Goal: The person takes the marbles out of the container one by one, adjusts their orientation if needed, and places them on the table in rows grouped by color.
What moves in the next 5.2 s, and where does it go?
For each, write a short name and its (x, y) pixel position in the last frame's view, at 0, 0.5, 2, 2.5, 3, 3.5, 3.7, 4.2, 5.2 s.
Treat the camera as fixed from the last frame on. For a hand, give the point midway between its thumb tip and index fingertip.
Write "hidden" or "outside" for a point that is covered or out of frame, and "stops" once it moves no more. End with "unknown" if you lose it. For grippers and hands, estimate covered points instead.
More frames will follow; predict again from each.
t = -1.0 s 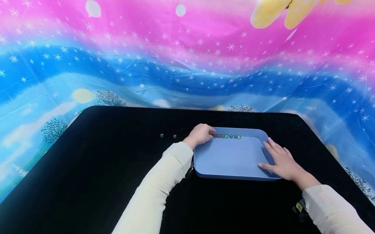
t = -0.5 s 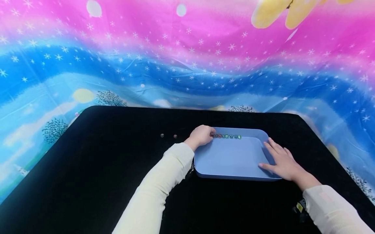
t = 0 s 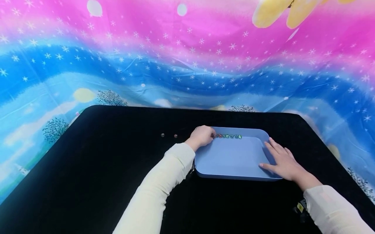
orange-red glass marble: (213, 136) (214, 136) (209, 134) (196, 135) (183, 132) (170, 129) (165, 129) (156, 129) (150, 133)
left hand: (216, 137) (216, 138) (212, 134) (199, 135) (185, 132) (172, 130) (167, 129) (157, 128) (151, 134)

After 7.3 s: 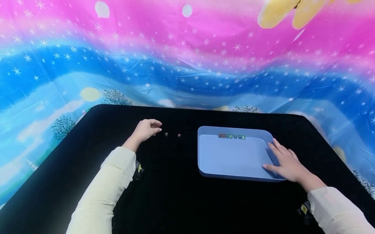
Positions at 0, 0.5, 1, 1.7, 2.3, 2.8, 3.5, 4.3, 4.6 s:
left hand: (162, 127) (170, 127) (181, 127) (200, 130) (209, 132) (215, 134) (220, 132) (223, 133) (223, 134)

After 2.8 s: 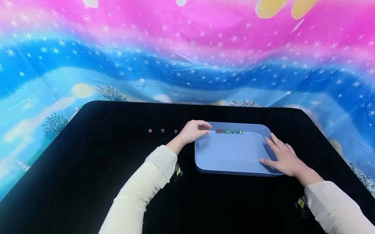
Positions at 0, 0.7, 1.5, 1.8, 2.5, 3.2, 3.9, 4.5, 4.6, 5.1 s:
left hand: (212, 130) (217, 128) (221, 128) (220, 130) (222, 132) (221, 133) (220, 132) (219, 130) (220, 130) (214, 130)

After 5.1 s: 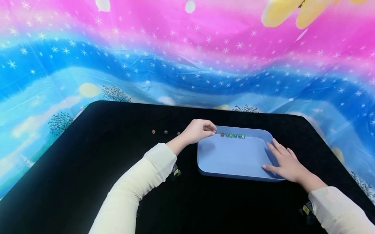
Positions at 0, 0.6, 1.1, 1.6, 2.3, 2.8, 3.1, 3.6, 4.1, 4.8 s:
dark red glass marble: (215, 133) (203, 133) (190, 130) (176, 127) (159, 125) (150, 124) (147, 125) (143, 128) stops
left hand: (218, 133) (206, 133) (192, 131) (178, 128) (161, 124) (152, 124) (148, 125) (144, 127) stops

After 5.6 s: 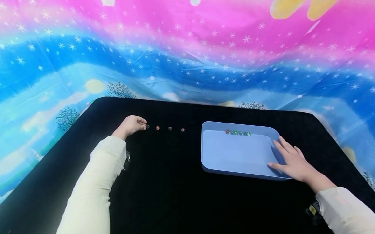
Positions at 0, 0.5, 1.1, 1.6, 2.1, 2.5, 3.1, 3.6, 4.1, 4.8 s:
left hand: (147, 126) (147, 118) (168, 114) (186, 116) (205, 121) (217, 123) (228, 128) (232, 130) (232, 132) (233, 133)

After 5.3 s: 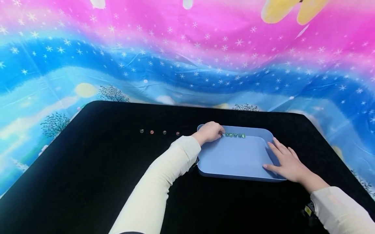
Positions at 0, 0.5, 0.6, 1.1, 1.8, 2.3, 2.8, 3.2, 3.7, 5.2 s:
red glass marble: (223, 135) (221, 132) (221, 132) (221, 131) (215, 134) (204, 135) (192, 135) (179, 133) (162, 127) (132, 127)
left hand: (226, 135) (225, 135) (225, 135) (225, 133) (217, 134) (206, 136) (194, 136) (181, 133) (164, 127) (133, 126)

